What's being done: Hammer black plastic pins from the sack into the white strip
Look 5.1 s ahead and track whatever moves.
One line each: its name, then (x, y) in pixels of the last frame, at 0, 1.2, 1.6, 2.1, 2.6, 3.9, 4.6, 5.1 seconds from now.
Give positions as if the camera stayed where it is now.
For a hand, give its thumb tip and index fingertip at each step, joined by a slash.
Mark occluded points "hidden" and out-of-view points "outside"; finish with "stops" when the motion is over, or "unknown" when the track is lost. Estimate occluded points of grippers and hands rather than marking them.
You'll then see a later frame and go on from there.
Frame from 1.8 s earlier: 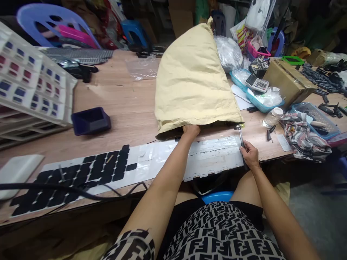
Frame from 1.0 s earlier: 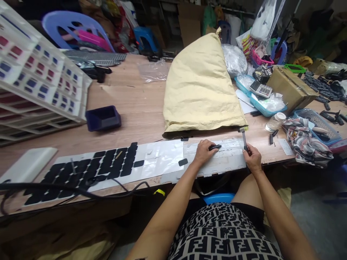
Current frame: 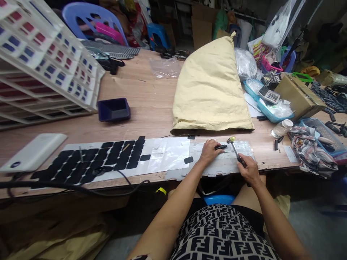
small hammer with yellow tip: (236, 152) (254, 147) (254, 148) (254, 148) (246, 151) (251, 147) stops
black plastic pin: hidden hidden hidden (212, 144) (223, 146) (226, 166) hidden hidden
left hand: (223, 150)/(222, 146) (212, 150)/(210, 150) (198, 130)/(196, 129) (213, 145)/(210, 144) (223, 148)/(222, 146) (226, 170)/(226, 166) (227, 181)/(226, 180) (209, 130)/(206, 129)
right hand: (239, 161)/(238, 153) (252, 155)/(253, 149) (252, 155)/(253, 149) (252, 156)/(252, 150) (247, 159)/(246, 151) (250, 154)/(250, 148) stops

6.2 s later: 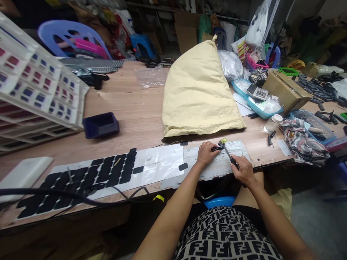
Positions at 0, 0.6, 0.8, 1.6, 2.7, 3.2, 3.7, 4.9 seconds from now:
small hammer with yellow tip: (228, 154) (236, 148) (246, 146) stops
left hand: (219, 150)/(218, 148) (219, 150)/(217, 148) (219, 149)/(217, 148) (211, 189)/(209, 187) (234, 120)/(233, 121) (226, 117)/(224, 115) (218, 130)/(216, 129) (218, 159)/(217, 157)
right hand: (233, 163)/(230, 155) (238, 157)/(237, 150) (245, 151)/(244, 146) stops

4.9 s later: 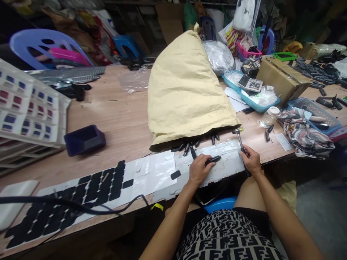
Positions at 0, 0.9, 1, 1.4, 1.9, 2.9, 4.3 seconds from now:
small hammer with yellow tip: (241, 144) (230, 163) (227, 164) (245, 143) (244, 141) (244, 143) (248, 142)
black plastic pin: (214, 160) (214, 157) (211, 157) (214, 157) (215, 196) hidden hidden
black plastic pin: (193, 152) (193, 152) (193, 152) (193, 152) (193, 152) (214, 155) (214, 156)
left hand: (213, 162)/(212, 159) (214, 160)/(214, 156) (214, 159)/(214, 155) (215, 158)/(214, 156) (214, 196)/(215, 200) (213, 157)/(212, 153) (215, 156)/(214, 153)
right hand: (241, 152)/(240, 145) (230, 177)/(226, 167) (228, 179)/(224, 169) (241, 149)/(242, 144) (241, 149)/(242, 142) (241, 150)/(242, 144) (244, 148)/(245, 142)

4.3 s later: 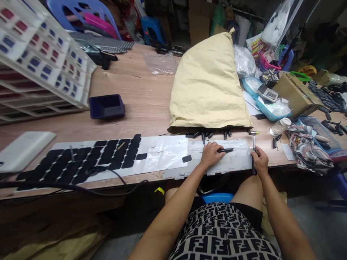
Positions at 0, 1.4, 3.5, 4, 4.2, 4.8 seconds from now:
white-rimmed collection bag: (211, 188) hidden hidden (214, 195) (214, 194) (214, 187)
left hand: (224, 151)/(224, 148) (231, 188)/(233, 183) unknown

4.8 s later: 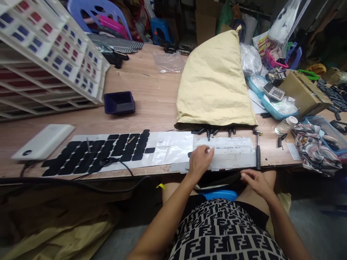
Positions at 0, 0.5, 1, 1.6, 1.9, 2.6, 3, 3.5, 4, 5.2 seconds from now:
small hammer with yellow tip: (258, 149) (258, 146) (247, 153) (238, 151) (235, 151) (253, 140) (253, 141) (253, 140) (253, 141) (230, 150)
black plastic pin: (209, 134) (211, 149) (226, 143) (226, 143) (224, 142) (224, 186) (222, 187) hidden hidden hidden
black plastic pin: (201, 131) (201, 131) (201, 131) (201, 131) (201, 131) (201, 131) (201, 131) (207, 132) (217, 142) (220, 142)
left hand: (212, 150)/(210, 153) (210, 151)/(209, 149) (228, 146)/(227, 143) (227, 145)/(227, 143) (227, 145)/(227, 143) (223, 187)/(226, 183) (219, 188)/(222, 184) (208, 134)/(206, 128) (215, 145)/(215, 142) (224, 145)/(222, 143)
right hand: (243, 175)/(240, 174) (256, 148)/(258, 148) (247, 159)/(249, 152) (239, 158)/(237, 149) (238, 157)/(236, 149) (253, 146)/(251, 141) (253, 146)/(252, 141) (253, 146)/(251, 141) (253, 146)/(251, 141) (233, 159)/(229, 151)

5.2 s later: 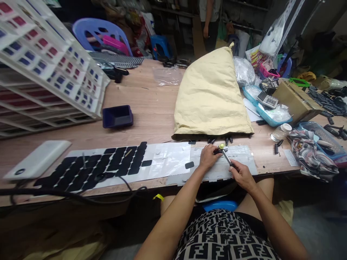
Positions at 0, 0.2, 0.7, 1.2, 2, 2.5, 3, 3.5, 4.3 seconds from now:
small hammer with yellow tip: (227, 158) (232, 156) (250, 149) (249, 149) (250, 150) (238, 154) (232, 157) (250, 151) (247, 150)
black plastic pin: (217, 151) (219, 151) (224, 181) hidden hidden hidden hidden hidden hidden
black plastic pin: (213, 141) (213, 141) (213, 141) (213, 141) (215, 148) (221, 150) (219, 150) (220, 150) hidden
left hand: (221, 153)/(220, 151) (221, 154)/(220, 151) (226, 182)/(227, 177) (220, 193)/(220, 191) (212, 151)/(212, 148) (219, 153)/(219, 150) (220, 152)/(220, 150) (220, 153)/(220, 150) (221, 186)/(222, 185)
right hand: (231, 168)/(227, 159) (234, 164)/(231, 157) (249, 151)/(247, 153) (249, 152)/(247, 153) (249, 152)/(246, 152) (240, 162)/(237, 157) (233, 165)/(229, 157) (249, 154)/(246, 156) (247, 155)/(245, 152)

